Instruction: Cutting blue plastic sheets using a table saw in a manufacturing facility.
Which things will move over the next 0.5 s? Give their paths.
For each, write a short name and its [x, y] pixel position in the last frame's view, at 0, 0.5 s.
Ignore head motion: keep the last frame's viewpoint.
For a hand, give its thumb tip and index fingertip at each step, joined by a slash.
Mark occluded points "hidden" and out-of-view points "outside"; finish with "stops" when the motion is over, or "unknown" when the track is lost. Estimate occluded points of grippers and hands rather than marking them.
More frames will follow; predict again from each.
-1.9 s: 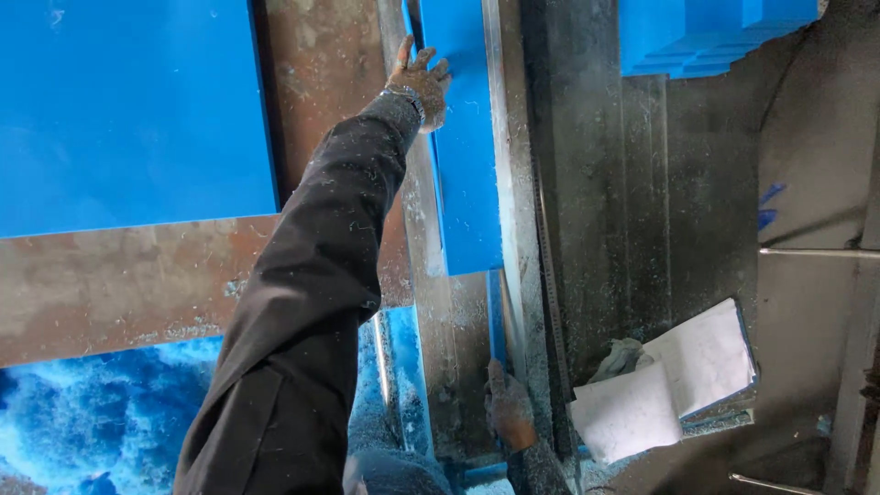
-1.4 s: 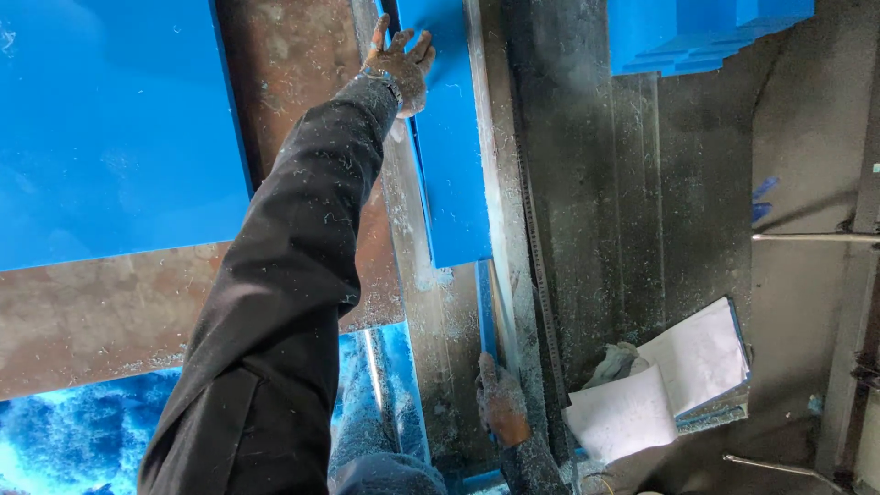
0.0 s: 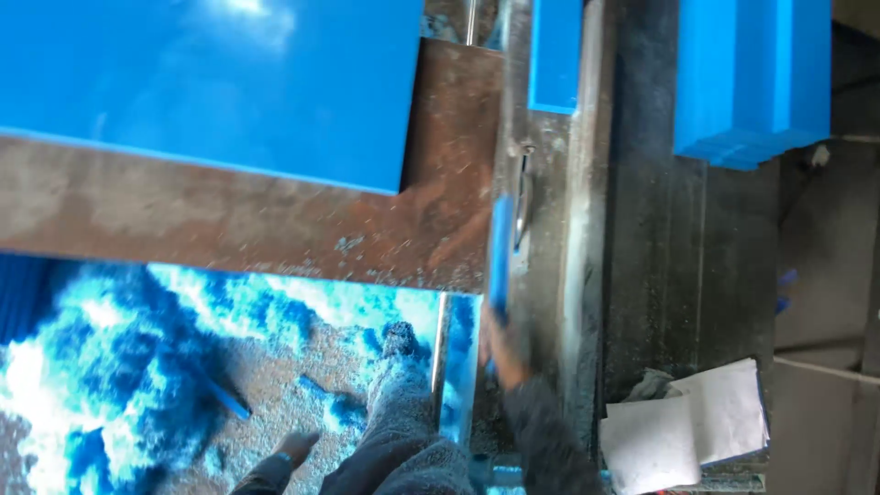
blue plastic push stick: [499, 268] [423, 378]
left hand: [321, 437]/[324, 432] [285, 375]/[292, 376]
right hand: [486, 306]/[483, 326] [410, 423]/[416, 431]

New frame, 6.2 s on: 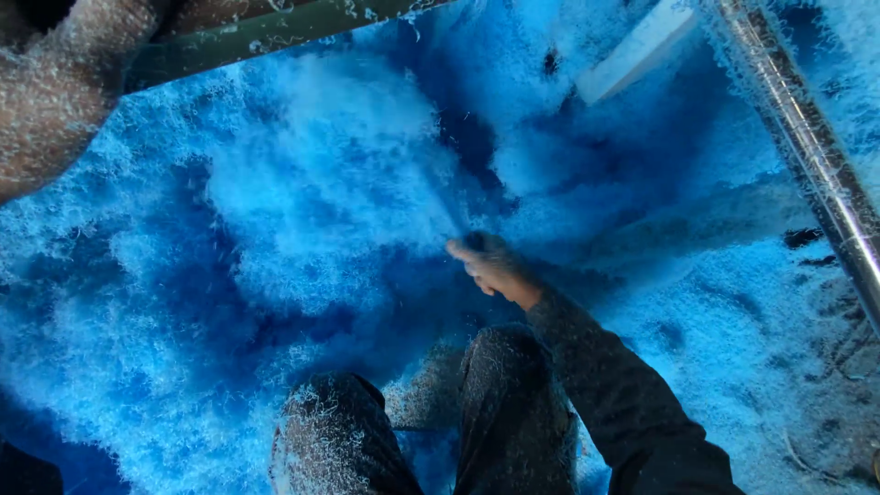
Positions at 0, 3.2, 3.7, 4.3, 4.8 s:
blue plastic push stick: [447, 213] [497, 61] [491, 81] [429, 332] [513, 471]
right hand: [454, 241]/[460, 251] [498, 71]/[480, 97] [526, 63]/[494, 109] [471, 392]/[462, 424] outside

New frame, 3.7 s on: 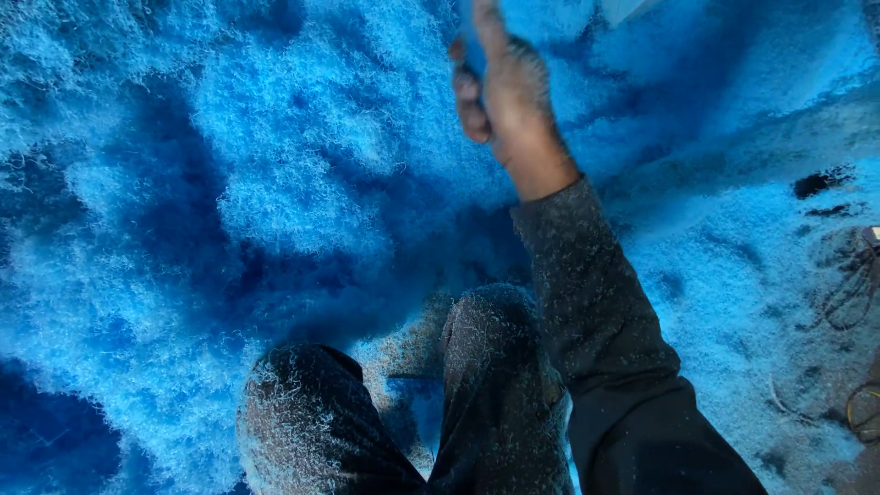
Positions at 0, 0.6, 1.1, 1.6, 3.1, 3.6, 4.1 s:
blue plastic push stick: [467, 34] [430, 297] outside [428, 329] [373, 463] stops
large blue plastic sheet: hidden hidden outside outside hidden outside [116, 282]
rusty sliding saw table: outside outside outside outside [178, 73] stops
right hand: [499, 9]/[466, 66] [452, 374]/[445, 406] outside [524, 485]/[542, 436] outside [209, 250]/[266, 82] [717, 147]/[726, 139]

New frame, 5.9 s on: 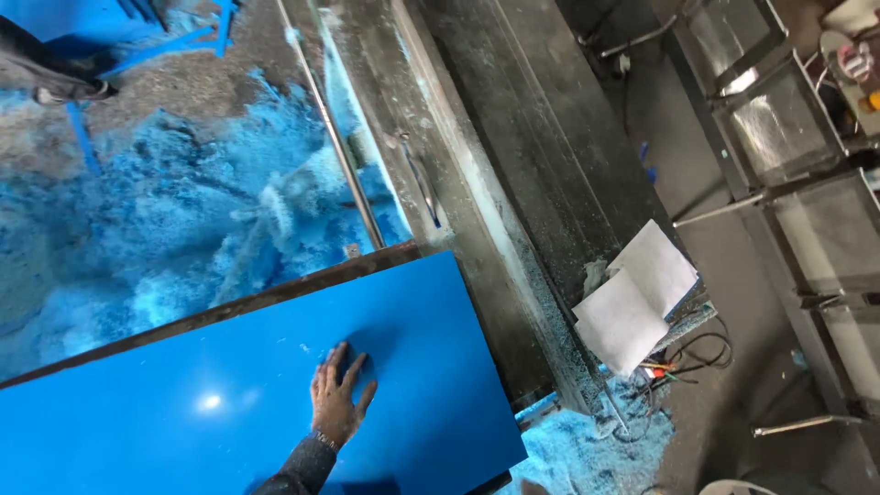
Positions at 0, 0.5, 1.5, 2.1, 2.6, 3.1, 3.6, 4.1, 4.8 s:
blue plastic push stick: [364, 488] [375, 473] [408, 423] [455, 422] [445, 410] [445, 413] [443, 411] [443, 410] [464, 405]
large blue plastic sheet: [247, 406] [225, 428] [257, 389] [265, 372] [265, 359] [268, 356] [262, 354] [257, 359] [264, 322]
rusty sliding saw table: [220, 312] [220, 312] [220, 312] [220, 312] [220, 312] [220, 312] [220, 312] [220, 312] [229, 489]
left hand: [373, 384]/[360, 355] [273, 475]/[294, 416] outside outside outside outside outside outside [251, 386]/[217, 350]
right hand: [501, 494]/[504, 482] [320, 356]/[301, 363] [423, 450]/[441, 415] [434, 462]/[473, 456] [429, 455]/[468, 441] [430, 458]/[465, 443] [431, 456]/[470, 442] [433, 449]/[464, 438] [454, 453]/[460, 446]

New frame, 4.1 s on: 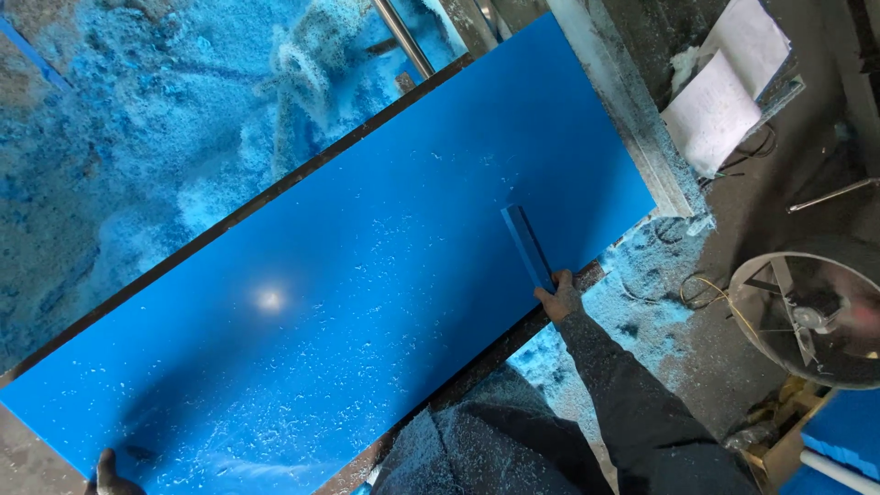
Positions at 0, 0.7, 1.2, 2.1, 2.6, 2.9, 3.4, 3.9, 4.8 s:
blue plastic push stick: [528, 250] [554, 234] [618, 240] [639, 249] [642, 240] [641, 235] [638, 233] [637, 227] [628, 218]
large blue plastic sheet: [337, 275] [327, 235] [353, 228] [350, 226] [362, 214] [362, 211] [347, 219] [340, 238] [333, 234]
rusty sliding saw table: [357, 467] [371, 385] [336, 387] [319, 409] [323, 406] [323, 402] [317, 409] [323, 405] [322, 401]
left hand: [98, 446]/[91, 441] [349, 297]/[300, 279] [501, 262]/[457, 210] [496, 279]/[457, 218] [497, 282]/[459, 220] [497, 279]/[458, 215] [490, 272]/[455, 213] [489, 278]/[452, 213] [486, 266]/[447, 206]
right hand: [534, 286]/[558, 266] [562, 279]/[563, 272] [646, 278]/[642, 296] [673, 283]/[675, 310] [676, 275]/[678, 302] [674, 269]/[677, 299] [668, 266]/[673, 294] [667, 257]/[677, 287] [658, 248]/[669, 277]

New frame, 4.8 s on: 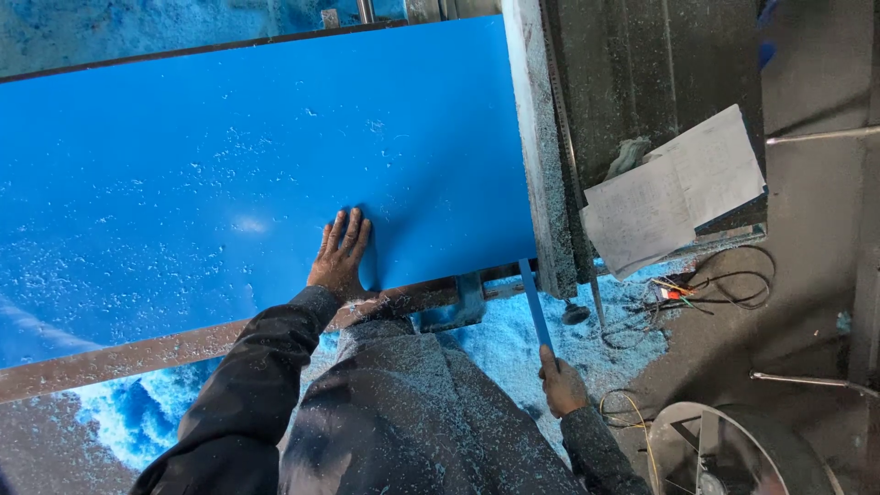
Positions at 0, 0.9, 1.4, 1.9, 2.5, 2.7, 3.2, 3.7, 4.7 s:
blue plastic push stick: [535, 308] [534, 289] [535, 276] [533, 271] [535, 264] [536, 263] [533, 257] [530, 249] [532, 238]
large blue plastic sheet: [234, 199] [211, 196] [205, 196] [216, 186] [244, 161] [237, 158] [221, 161] [223, 154] [241, 137]
rusty sliding saw table: [172, 349] [178, 346] [177, 350] [191, 343] [195, 329] [192, 326] [190, 328] [189, 322] [185, 307]
left hand: [383, 296]/[367, 222] [383, 281]/[359, 210] [387, 274]/[355, 202] [384, 272]/[352, 198] [379, 266]/[351, 187] [378, 264]/[350, 186] [375, 265]/[344, 184] [371, 257]/[339, 177] [366, 240]/[335, 158]
right hand: [545, 349]/[543, 378] [544, 326]/[545, 355] [546, 314]/[551, 343] [545, 308]/[551, 338] [545, 304]/[551, 337] [547, 302]/[551, 334] [544, 297]/[552, 329] [541, 288]/[549, 322] [539, 277]/[546, 310]

